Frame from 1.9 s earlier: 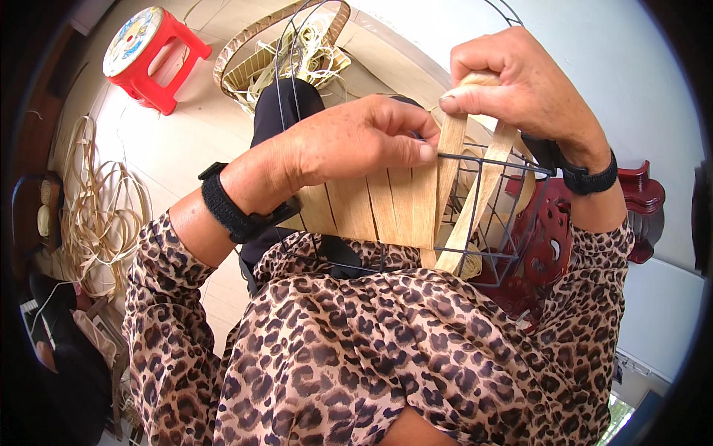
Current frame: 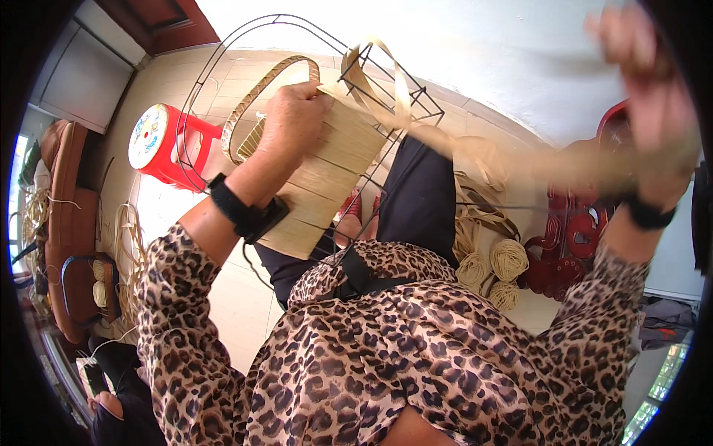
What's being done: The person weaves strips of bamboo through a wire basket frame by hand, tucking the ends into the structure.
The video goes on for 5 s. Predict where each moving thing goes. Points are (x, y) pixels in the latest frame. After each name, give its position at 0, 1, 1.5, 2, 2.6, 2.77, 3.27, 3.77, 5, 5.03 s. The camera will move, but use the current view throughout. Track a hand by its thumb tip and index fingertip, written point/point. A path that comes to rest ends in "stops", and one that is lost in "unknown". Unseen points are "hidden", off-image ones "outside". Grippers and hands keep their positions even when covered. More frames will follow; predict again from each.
black wire basket frame, partly woven: (334, 156) (352, 175) (352, 165) (365, 162) (368, 158) (370, 156) (364, 157) (371, 151) (368, 157) (368, 158)
long flat bamboo strip: (468, 147) (402, 174) (487, 206) (365, 127) (401, 84) (399, 86) (512, 216) (401, 75) (516, 139) (480, 61)
left hand: (336, 91)/(338, 91) (383, 158)/(394, 148) (372, 147)/(382, 137) (389, 148)/(375, 165) (389, 147)/(383, 148) (393, 146)/(386, 150) (387, 150)/(378, 161) (385, 140)/(380, 138) stops

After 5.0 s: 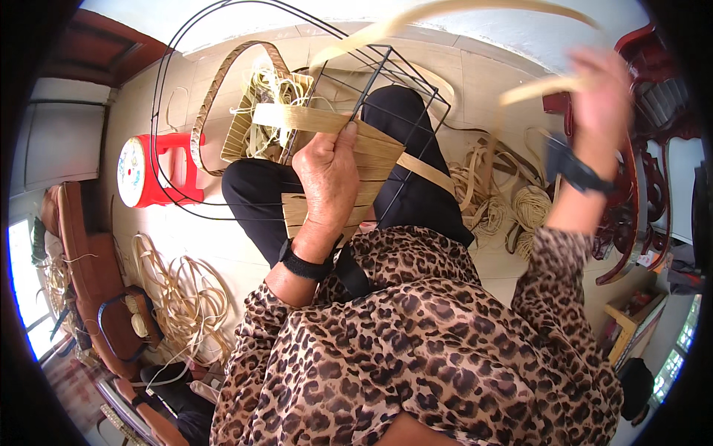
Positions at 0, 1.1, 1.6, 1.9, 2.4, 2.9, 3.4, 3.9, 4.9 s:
black wire basket frame, partly woven: (348, 136) (347, 134) (355, 132) (341, 132) (336, 128) (340, 132) (333, 135) (342, 138) (346, 138)
long flat bamboo strip: (446, 9) (382, 19) (308, 127) (286, 118) (281, 104) (296, 90) (380, 53) (439, 122) (475, 128)
left hand: (360, 115)/(355, 114) (357, 118)/(353, 110) (366, 121)/(360, 109) (344, 112)/(342, 111) (325, 98)/(323, 118) (338, 102)/(337, 100) (327, 108)/(329, 97) (350, 98)/(361, 102) (358, 100)/(358, 111)
right hand: (580, 66)/(575, 55) (562, 47)/(554, 34) (633, 190)/(638, 188) (418, 126)/(424, 126) (411, 141)/(412, 137) (354, 90)/(351, 70) (430, 64)/(408, 86) (524, 160)/(501, 175) (630, 210)/(614, 207)

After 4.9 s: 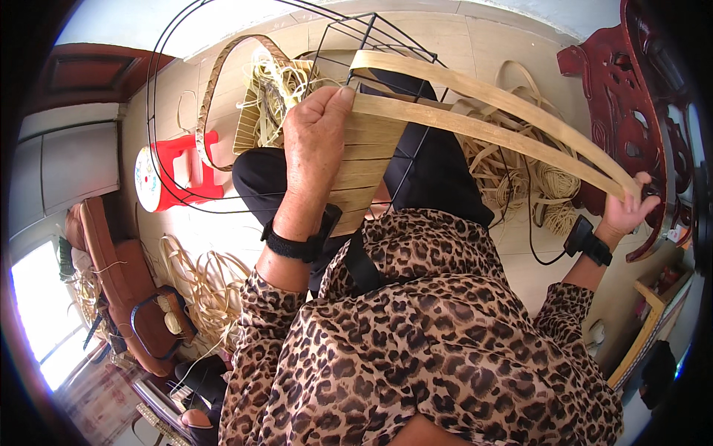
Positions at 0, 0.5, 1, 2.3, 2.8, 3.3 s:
long flat bamboo strip: (490, 98) (407, 104) (398, 35) (390, 76) (376, 21) (534, 102)
left hand: (358, 80)/(361, 91) (352, 73)/(358, 85) (356, 79)/(358, 89) (370, 74)/(366, 90) (373, 68)/(371, 81) (371, 75)/(368, 88)
right hand: (658, 186)/(643, 182) (464, 95)/(468, 85) (409, 86)/(420, 71) (420, 46)/outside outside unknown

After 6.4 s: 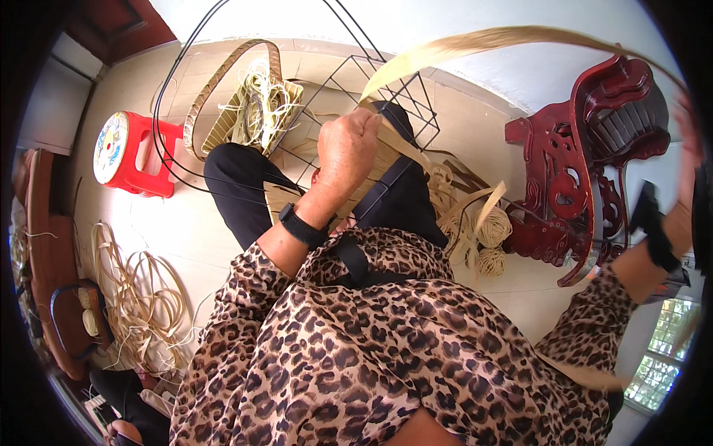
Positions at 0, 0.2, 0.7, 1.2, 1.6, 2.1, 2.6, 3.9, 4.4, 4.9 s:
black wire basket frame, partly woven: (345, 139) (346, 138) (345, 148) (338, 149) (352, 155) (343, 149) (334, 144) stops
long flat bamboo strip: (490, 39) (496, 118) (353, 228) (353, 237) (392, 234) (475, 19) (563, 116) (408, 85) (480, 96) (547, 201)
left hand: (385, 108)/(376, 119) (388, 114)/(378, 124) (381, 123)/(376, 133) (401, 139)/(396, 142) (424, 139)/(415, 144) (400, 122)/(391, 137) (386, 113)/(377, 128) (372, 123)/(364, 132) stops
right hand: (660, 102)/(641, 81) (457, 93)/(452, 30) (317, 109)/(311, 91) (386, 146)/(398, 140) (415, 151)/(415, 148) unknown

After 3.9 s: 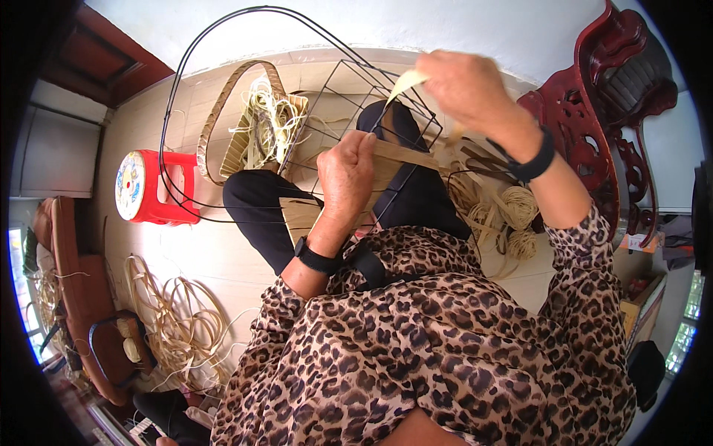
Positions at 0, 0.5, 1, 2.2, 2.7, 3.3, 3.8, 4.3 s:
black wire basket frame, partly woven: (351, 151) (350, 149) (351, 150) (337, 172) (355, 192) (362, 188) (358, 184) (364, 184)
long flat bamboo strip: (408, 81) (483, 79) (567, 180) (366, 171) (388, 192) (392, 197) (390, 176) (393, 180)
left hand: (380, 125)/(374, 135) (377, 125)/(372, 133) (379, 122)/(372, 130) (333, 109)/(335, 119) (362, 137)/(360, 143) (370, 160)/(370, 158) (379, 126)/(374, 132) (367, 131)/(367, 121)

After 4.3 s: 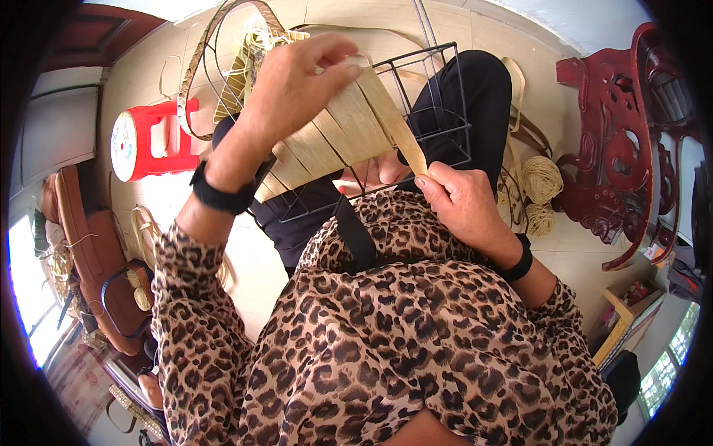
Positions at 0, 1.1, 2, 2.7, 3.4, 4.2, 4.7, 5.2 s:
black wire basket frame, partly woven: (356, 128) (357, 131) (363, 126) (359, 124) (350, 113) (351, 118) (355, 124) (362, 131)
long flat bamboo strip: (396, 125) (409, 156) (410, 152) (424, 161) (414, 149) (435, 185) (446, 188) (460, 195)
left hand: (360, 64)/(363, 52) (402, 150)/(415, 132) (417, 141)/(408, 68) (417, 130)/(406, 62) (400, 114)/(392, 55) (395, 104)/(391, 62) (410, 111)/(410, 60) (432, 117)/(433, 68)
right hand: (427, 169)/(439, 176) (426, 171)/(436, 177) (427, 174)/(440, 179) (443, 176)/(458, 183) (431, 159)/(446, 162) (476, 47)/(501, 61) (437, 94)/(411, 92) (461, 125)/(438, 128)

